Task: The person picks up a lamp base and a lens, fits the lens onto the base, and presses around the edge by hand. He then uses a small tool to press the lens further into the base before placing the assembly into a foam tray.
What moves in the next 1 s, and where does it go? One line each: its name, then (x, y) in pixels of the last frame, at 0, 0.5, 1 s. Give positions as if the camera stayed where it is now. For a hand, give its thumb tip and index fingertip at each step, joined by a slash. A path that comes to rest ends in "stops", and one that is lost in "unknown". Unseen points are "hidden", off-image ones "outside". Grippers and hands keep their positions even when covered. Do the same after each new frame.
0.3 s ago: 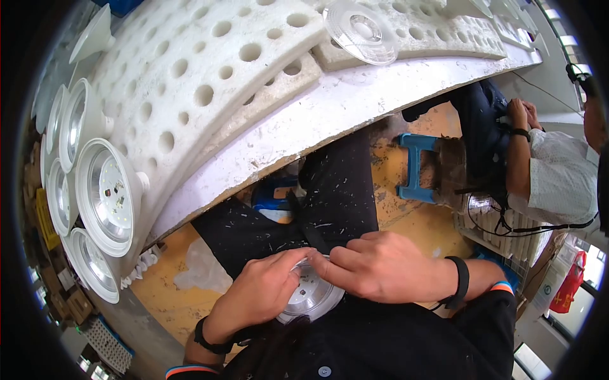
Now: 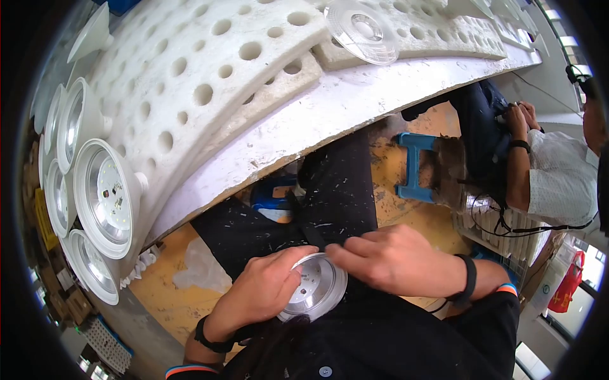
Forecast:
small thin metal tool: (324, 255) (304, 259) (323, 249)
right hand: (355, 267)/(343, 253) (335, 266)/(325, 258) (347, 256)/(337, 249)

